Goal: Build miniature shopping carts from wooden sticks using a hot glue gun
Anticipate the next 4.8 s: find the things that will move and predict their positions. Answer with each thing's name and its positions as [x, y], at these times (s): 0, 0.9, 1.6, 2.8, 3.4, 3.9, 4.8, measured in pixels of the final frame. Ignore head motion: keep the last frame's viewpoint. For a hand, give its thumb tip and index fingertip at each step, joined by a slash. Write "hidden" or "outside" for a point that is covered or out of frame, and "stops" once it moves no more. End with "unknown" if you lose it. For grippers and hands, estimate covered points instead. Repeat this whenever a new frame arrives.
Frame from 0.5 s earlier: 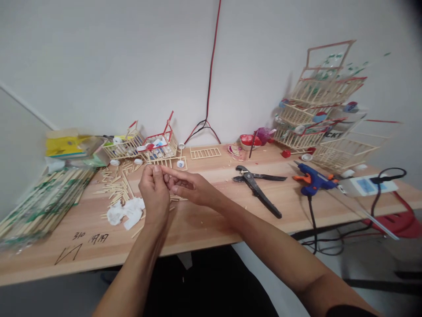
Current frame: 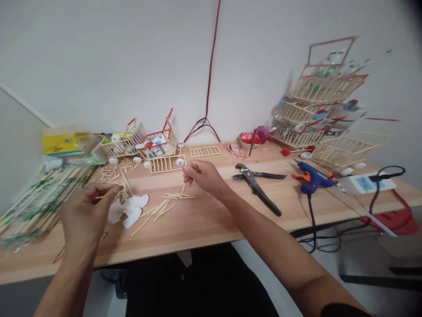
blue hot glue gun: [314, 176] [314, 176] [314, 176] [314, 176] [314, 176] [313, 174] [215, 148]
short wooden stick: [183, 188] [190, 175] hidden [166, 166] [167, 163] stops
thin wooden stick: [105, 195] [144, 166] hidden hidden hidden hidden hidden
left hand: [120, 188]/[118, 187] [153, 161]/[157, 164] [150, 161]/[156, 163] [167, 167]/[165, 164] [170, 167]/[169, 165] [171, 168]/[170, 167] [169, 165]/[171, 166]
right hand: [183, 168]/[187, 178] [188, 168]/[189, 172] [175, 157]/[178, 162] [169, 162]/[169, 164] [316, 168]/[319, 166] [312, 177]/[310, 191] [210, 160]/[207, 158]

